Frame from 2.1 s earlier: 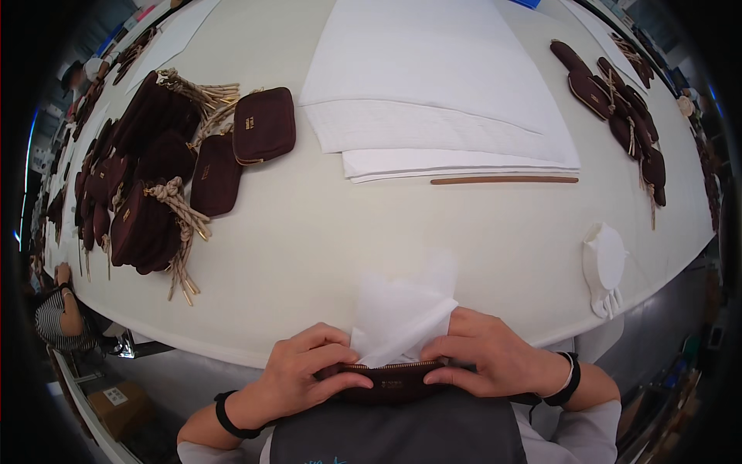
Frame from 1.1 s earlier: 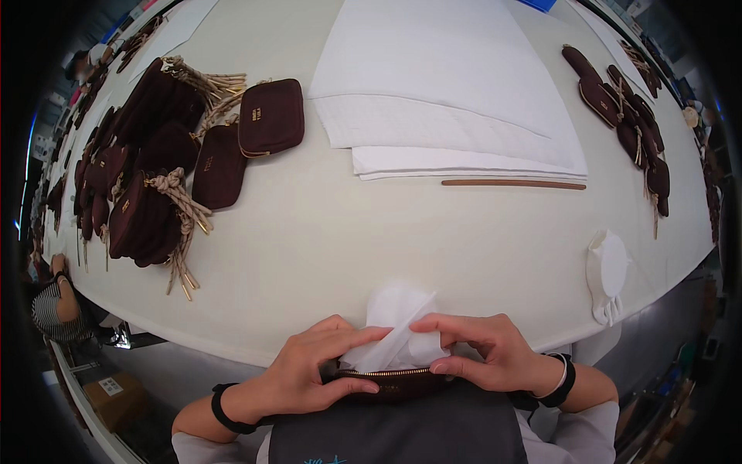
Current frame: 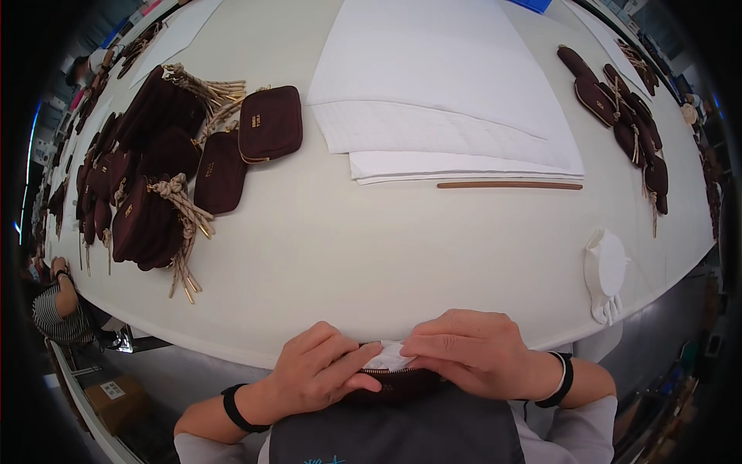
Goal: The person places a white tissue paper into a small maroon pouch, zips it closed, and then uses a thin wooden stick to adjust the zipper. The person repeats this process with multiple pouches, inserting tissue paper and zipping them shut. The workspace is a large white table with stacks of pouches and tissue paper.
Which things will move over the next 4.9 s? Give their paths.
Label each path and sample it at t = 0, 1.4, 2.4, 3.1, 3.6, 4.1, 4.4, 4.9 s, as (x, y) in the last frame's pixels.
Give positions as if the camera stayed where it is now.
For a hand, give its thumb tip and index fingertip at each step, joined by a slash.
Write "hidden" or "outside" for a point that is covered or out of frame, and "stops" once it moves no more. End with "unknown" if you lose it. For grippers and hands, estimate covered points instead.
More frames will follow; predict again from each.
maroon zip pouch: (392, 382) (388, 361) (384, 361) (386, 364) (384, 362) (382, 358) (380, 353) (383, 367)
white tissue paper: (390, 356) (407, 342) hidden hidden hidden hidden hidden hidden
left hand: (378, 386)/(378, 349) (392, 334)/(391, 324) (397, 335)/(395, 325) (397, 325)/(392, 328) (397, 320)/(393, 323) (400, 319)/(393, 320) (401, 329)/(396, 324) (384, 362)/(390, 335)
right hand: (421, 360)/(405, 352) (418, 352)/(419, 327) (412, 340)/(418, 337) (414, 346)/(425, 345) (413, 370)/(425, 362) (423, 341)/(429, 336) (422, 341)/(430, 337) (432, 359)/(434, 354)

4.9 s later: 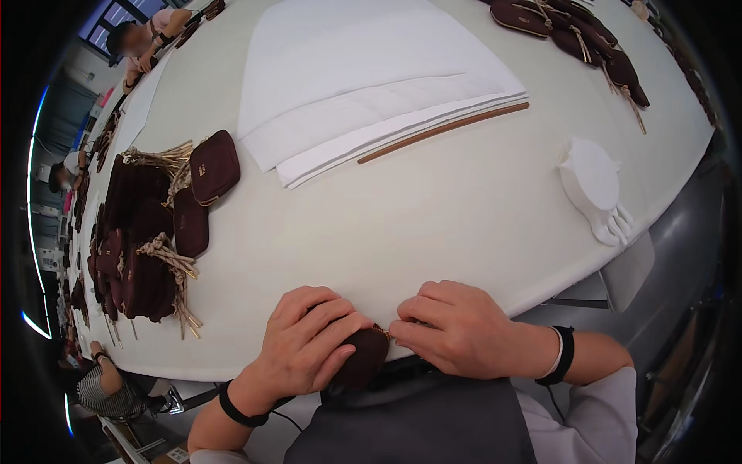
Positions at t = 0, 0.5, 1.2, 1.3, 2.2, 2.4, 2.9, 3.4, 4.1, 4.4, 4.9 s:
maroon zip pouch: (361, 356) (361, 356) (346, 356) (347, 356) (348, 379) (365, 389) (351, 393) (353, 394) (348, 331) (322, 286) (322, 270)
white tissue paper: hidden hidden hidden hidden (352, 361) (373, 374) hidden hidden hidden hidden hidden
left hand: (360, 350)/(362, 322) (369, 362)/(365, 325) (363, 357)/(336, 311) (364, 356)/(338, 308) (379, 399)/(354, 347) (396, 405)/(386, 346) (382, 407)/(368, 378) (392, 418)/(381, 357) (355, 367)/(361, 298) (337, 325)/(322, 253) (332, 319)/(324, 254)
right hand: (414, 338)/(412, 332) (410, 334)/(410, 325) (391, 330)/(392, 324) (387, 324)/(387, 318) (402, 374)/(394, 366) (409, 362)/(398, 357) (399, 367)/(396, 359) (399, 379)/(388, 371) (367, 280)/(360, 258) (421, 236)/(410, 192) (576, 198)/(594, 148)

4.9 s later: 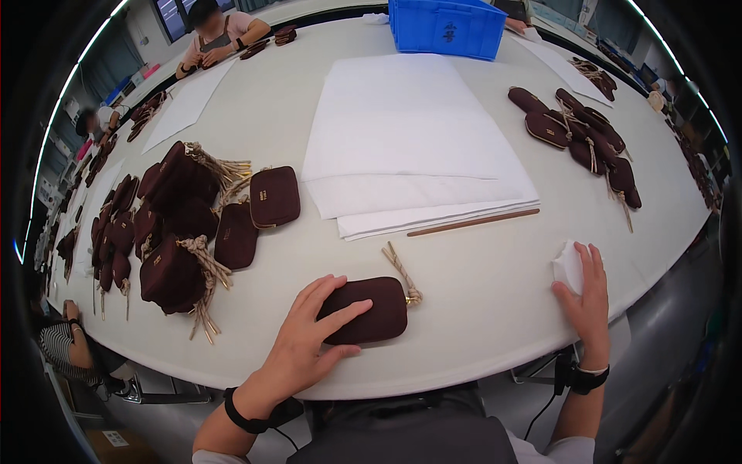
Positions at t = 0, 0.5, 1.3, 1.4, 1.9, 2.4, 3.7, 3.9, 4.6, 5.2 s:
maroon zip pouch: (363, 311) (373, 330) (361, 336) (373, 333) (376, 332) (373, 334) (385, 338) stops
white round pressing tool: (569, 268) (548, 288) (376, 330) (388, 325) (411, 312) (389, 322) (352, 328) (476, 288) (415, 331) (560, 269)
left hand: (355, 354)/(369, 298) (369, 374)/(333, 297) (368, 374)/(325, 294) (367, 375)/(323, 294) (364, 375)/(325, 298) (365, 375)/(323, 295) (362, 380)/(299, 289) (366, 383)/(296, 286) (371, 386)/(320, 295) (367, 383)/(333, 305)
right hand: (561, 285)/(581, 247) (533, 306)/(556, 263) (365, 375)/(371, 302) (363, 386)/(391, 285) (382, 361)/(403, 268) (371, 362)/(371, 292) (346, 358)/(321, 314) (393, 353)/(450, 236) (400, 367)/(398, 312) (514, 313)/(545, 264)

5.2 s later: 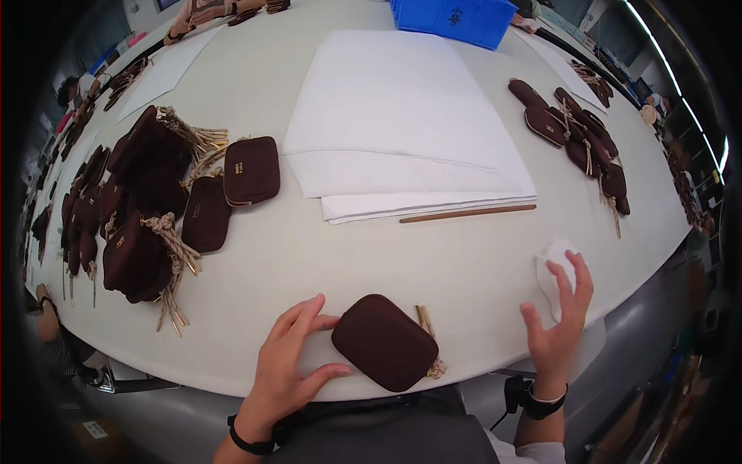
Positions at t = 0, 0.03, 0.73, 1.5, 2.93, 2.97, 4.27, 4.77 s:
maroon zip pouch: (385, 342) (385, 342) (319, 299) (340, 208) (339, 194) (339, 194) (557, 110) (557, 110)
maroon zip pouch: (252, 171) (252, 171) (252, 171) (252, 171) (252, 171) (252, 171) (257, 173) (275, 178)
left hand: (354, 382)/(319, 296) (354, 384)/(321, 297) (298, 301)/(316, 257) (287, 194)/(315, 185) (284, 200)/(315, 182) (284, 200)/(315, 182) (239, 173)/(225, 152) (259, 189)/(247, 152)
right hand: (511, 312)/(546, 264) (491, 330)/(530, 274) (416, 345)/(426, 273) (387, 211)/(380, 194) (379, 235)/(379, 183) (379, 236)/(378, 183) (520, 158)/(521, 150) (458, 165)/(449, 154)

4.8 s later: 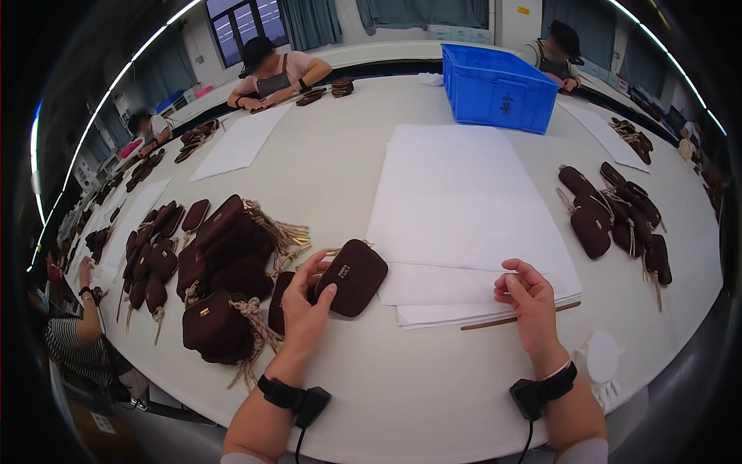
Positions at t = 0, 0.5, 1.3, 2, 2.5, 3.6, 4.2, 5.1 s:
maroon zip pouch: (351, 278) (420, 366) (416, 376) (425, 371) (428, 386) (419, 357) (419, 400) (406, 414)
thin wooden stick: (514, 319) (514, 319) (514, 319) (514, 319) (514, 319) (514, 319) (514, 319) (574, 303)
left hand: (338, 289)/(328, 255) (398, 355)/(412, 347) (395, 379)/(415, 376) (398, 385)/(418, 384) (405, 422)/(424, 416) (396, 386)/(401, 381) (398, 411)/(399, 402) (405, 418)/(404, 407)
right hand: (511, 276)/(504, 264) (448, 366)/(437, 351) (440, 389)/(423, 372) (445, 377)/(440, 353) (454, 365)/(441, 350) (426, 388)/(430, 380) (426, 421)/(433, 408) (557, 303)/(559, 298)

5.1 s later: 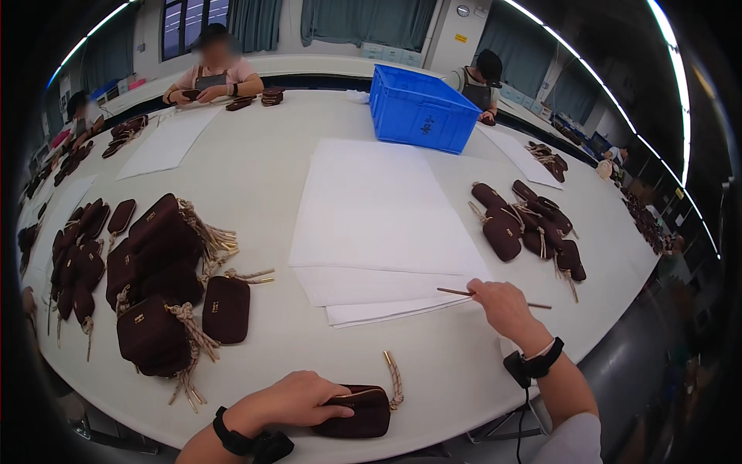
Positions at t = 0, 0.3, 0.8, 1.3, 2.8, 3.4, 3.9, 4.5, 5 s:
maroon zip pouch: (351, 412) (353, 411) (353, 411) (356, 412) (355, 412) (357, 410) (376, 444) hidden hidden
thin wooden stick: (494, 298) (551, 279) (516, 270) stops
white tissue paper sheet: (377, 211) (377, 211) (377, 211) (377, 211) (367, 208) (389, 253) (349, 334) (349, 361) (358, 366)
left hand: (353, 414)/(348, 406) (355, 414)/(350, 404) (359, 414)/(354, 405) (357, 416)/(356, 406) (360, 414)/(355, 405) (357, 415)/(355, 404) (365, 434)/(379, 423) (360, 459)/(378, 447) (347, 459)/(355, 455)
right hand: (477, 301)/(478, 296) (530, 280)/(532, 277) (497, 257)/(490, 252) (399, 275)/(382, 252) (385, 245)/(390, 234) (443, 302)/(443, 297) (357, 412)/(350, 406) (387, 435)/(359, 432) (364, 455)/(355, 460)

